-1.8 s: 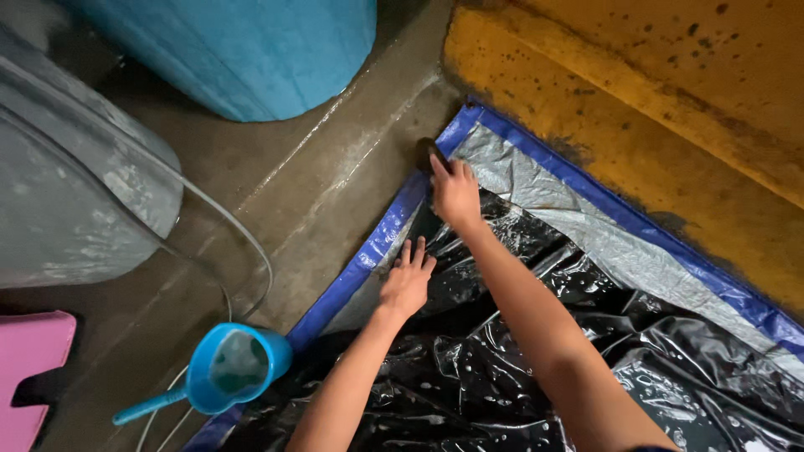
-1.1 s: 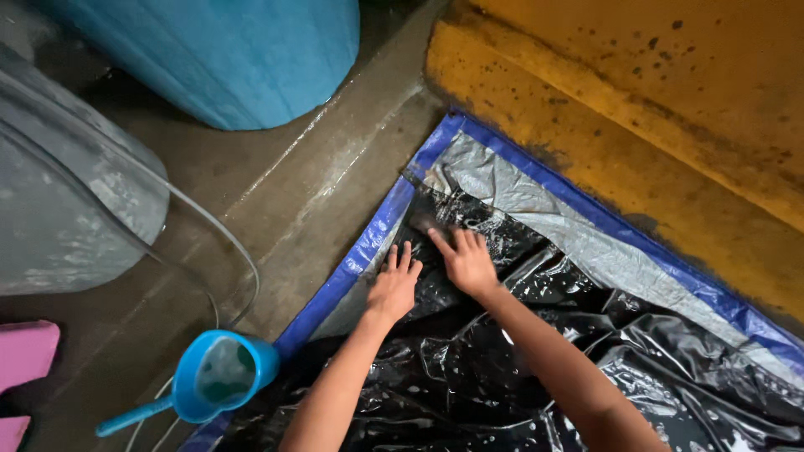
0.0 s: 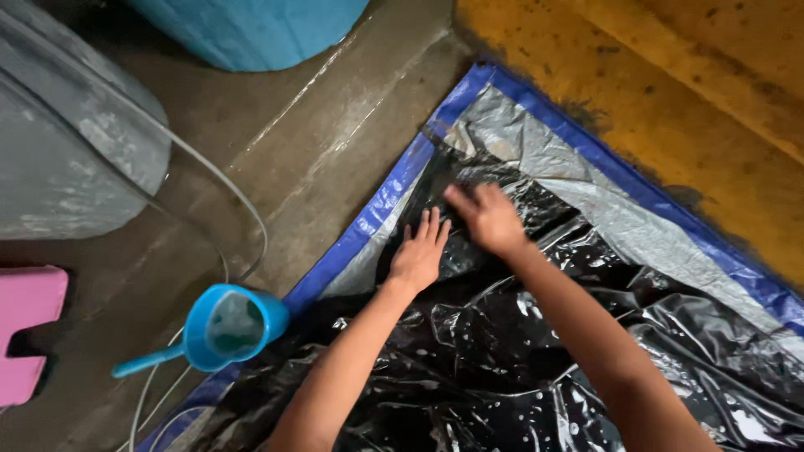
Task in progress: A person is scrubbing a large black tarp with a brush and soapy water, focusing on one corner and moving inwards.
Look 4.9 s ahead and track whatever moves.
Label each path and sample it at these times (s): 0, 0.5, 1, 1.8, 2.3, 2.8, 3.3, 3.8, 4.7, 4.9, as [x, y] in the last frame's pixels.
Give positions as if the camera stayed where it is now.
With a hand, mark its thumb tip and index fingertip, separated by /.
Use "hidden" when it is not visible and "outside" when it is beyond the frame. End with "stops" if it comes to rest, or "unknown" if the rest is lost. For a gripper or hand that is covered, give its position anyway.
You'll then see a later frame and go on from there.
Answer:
dark scrub brush: [452, 191] [484, 141] [443, 153] [441, 141] [441, 167] [440, 168] [439, 154] [450, 166] [485, 168] [488, 184]
right hand: [459, 216]/[443, 197] [476, 167]/[470, 140] [446, 181]/[435, 153] [446, 171]/[439, 149] [449, 197]/[441, 173] [448, 194]/[435, 169] [447, 191]/[437, 164] [459, 195]/[444, 169] [488, 195]/[480, 171] [490, 210]/[477, 184]

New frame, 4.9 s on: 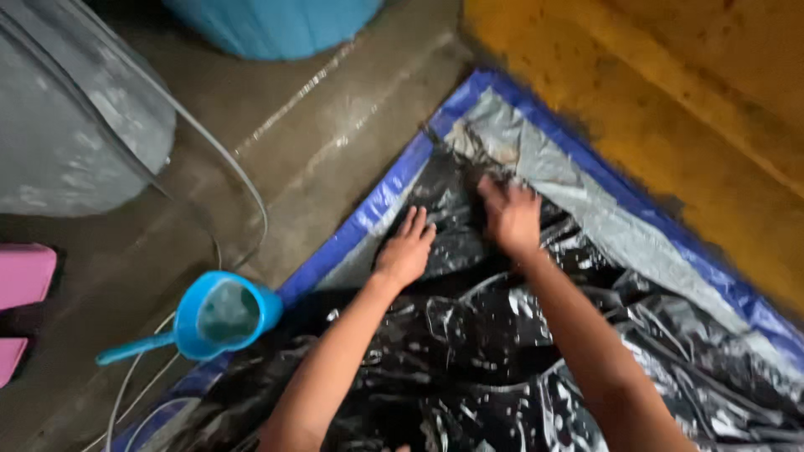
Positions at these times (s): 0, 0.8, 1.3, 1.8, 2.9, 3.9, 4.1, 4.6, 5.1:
dark scrub brush: [485, 185] [466, 185] [447, 170] [439, 145] [429, 158] [474, 225] [525, 158] [513, 206] [519, 252]
left hand: [430, 255]/[436, 232] [411, 260]/[403, 255] [407, 253]/[401, 242] [386, 218]/[391, 203] [419, 299]/[390, 240] [468, 312]/[475, 270] [473, 317]/[471, 272] [470, 308]/[496, 280] [485, 351]/[514, 320]
right hand: [486, 210]/[474, 184] [466, 216]/[477, 170] [444, 201]/[456, 171] [446, 174]/[453, 142] [425, 178]/[423, 149] [472, 243]/[457, 223] [516, 182]/[520, 151] [511, 220]/[514, 203] [519, 269]/[509, 244]

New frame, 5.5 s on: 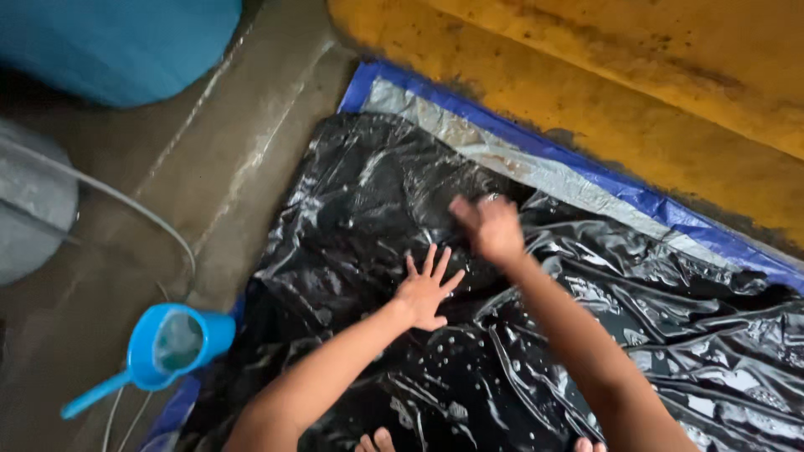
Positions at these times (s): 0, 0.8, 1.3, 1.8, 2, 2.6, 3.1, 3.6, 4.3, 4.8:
dark scrub brush: [462, 211] [430, 199] [514, 167] [503, 201] [492, 217] [462, 208] [421, 204] [451, 156] [372, 184] [354, 171]
left hand: [447, 331]/[463, 280] [449, 332]/[465, 281] [452, 333]/[466, 280] [464, 320]/[472, 315] [469, 332]/[480, 314] [453, 331]/[446, 284] [424, 278]/[412, 240] [415, 257]/[401, 223] [390, 274]/[379, 244] [352, 289]/[314, 258]
right hand: [467, 227]/[449, 205] [436, 212]/[418, 200] [512, 189]/[511, 162] [495, 215]/[496, 201] [494, 225]/[500, 211] [461, 220]/[453, 203] [430, 227]/[409, 205] [456, 179]/[446, 153] [381, 202]/[359, 181] [363, 200]/[351, 175]

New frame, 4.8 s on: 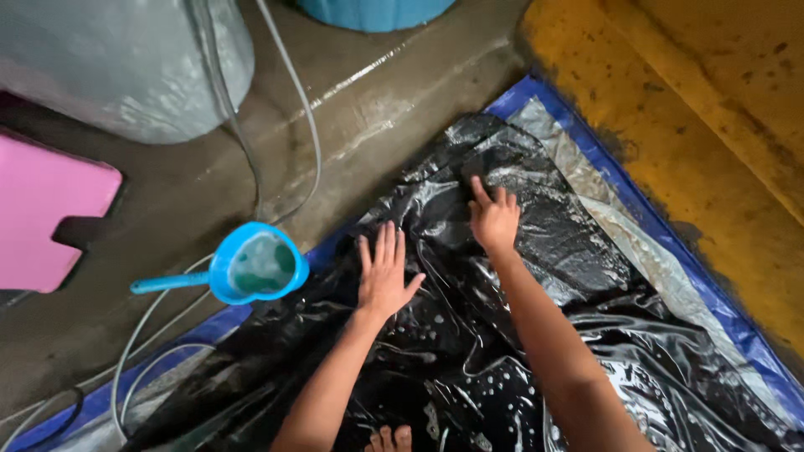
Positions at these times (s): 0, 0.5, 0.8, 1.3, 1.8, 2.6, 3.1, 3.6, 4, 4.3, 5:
dark scrub brush: [476, 177] [397, 196] [444, 153] [408, 181] [391, 202] [476, 192] [478, 189] [428, 251] [425, 252] [463, 216] [397, 200]
left hand: [425, 286]/[402, 241] [416, 288]/[395, 241] [414, 287]/[394, 241] [415, 287]/[395, 241] [413, 286]/[396, 239] [427, 336]/[431, 285] [424, 331]/[430, 290] [408, 344]/[426, 295] [397, 339]/[408, 307] [391, 340]/[387, 294] [379, 347]/[365, 290]
right hand: [469, 207]/[472, 179] [401, 218]/[394, 199] [442, 180]/[442, 153] [409, 199]/[402, 174] [403, 221]/[386, 202] [478, 218]/[472, 190] [477, 216]/[473, 191] [428, 278]/[418, 254] [420, 276]/[414, 254] [450, 242]/[458, 215] [396, 225]/[393, 198]

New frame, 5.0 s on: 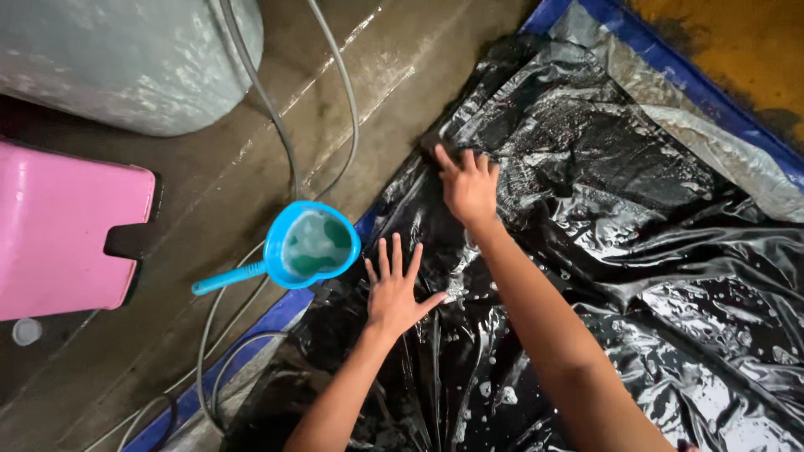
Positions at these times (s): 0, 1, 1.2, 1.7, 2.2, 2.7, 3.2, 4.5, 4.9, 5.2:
dark scrub brush: [437, 151] [450, 215] [504, 183] [452, 240] [533, 202] [606, 193] [627, 207] [633, 274] [630, 284] [712, 265]
left hand: [447, 306]/[421, 252] [440, 304]/[418, 251] [442, 307]/[454, 270] [461, 306]/[458, 268] [468, 297]/[468, 267] [477, 300]/[478, 271] [557, 328]/[550, 298] [607, 346]/[612, 308] stops
right hand: [441, 178]/[433, 149] [466, 228]/[452, 206] [505, 212]/[517, 189] [484, 265]/[455, 247] [531, 232]/[543, 218] [599, 213]/[604, 198] [613, 231]/[620, 204] [632, 298]/[624, 273] [641, 305]/[634, 281] [690, 284]/[708, 257]

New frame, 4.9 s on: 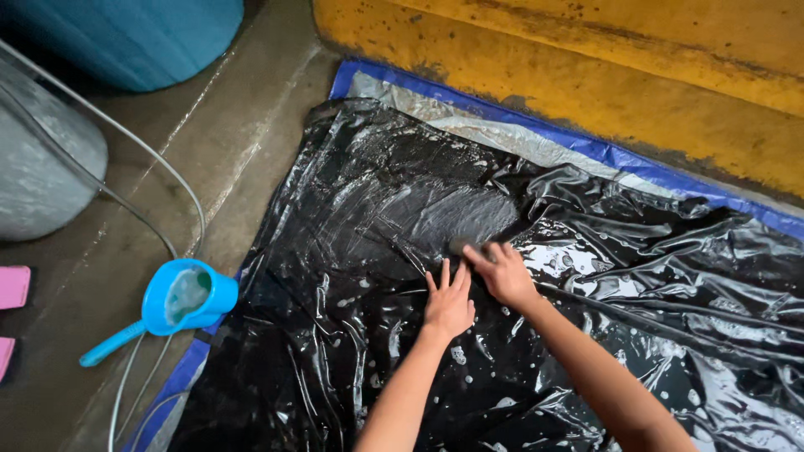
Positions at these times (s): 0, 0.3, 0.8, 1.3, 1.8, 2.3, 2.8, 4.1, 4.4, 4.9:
dark scrub brush: [466, 250] [514, 214] [488, 234] [496, 209] [521, 174] [530, 152] [489, 164] [487, 224] [504, 213] [451, 271]
left hand: [472, 312]/[472, 275] [472, 311]/[470, 276] [471, 280]/[479, 263] [472, 289]/[471, 285] [482, 291]/[481, 260] [489, 291]/[485, 261] [493, 297]/[486, 262] [474, 309]/[471, 295] [476, 327]/[479, 312] [450, 358]/[438, 325]
right hand: [482, 264]/[466, 246] [510, 234]/[507, 209] [499, 257]/[480, 234] [504, 232]/[486, 208] [526, 190]/[515, 167] [524, 176]/[527, 149] [491, 173]/[497, 161] [494, 242]/[479, 222] [507, 239]/[499, 212] [472, 300]/[442, 274]

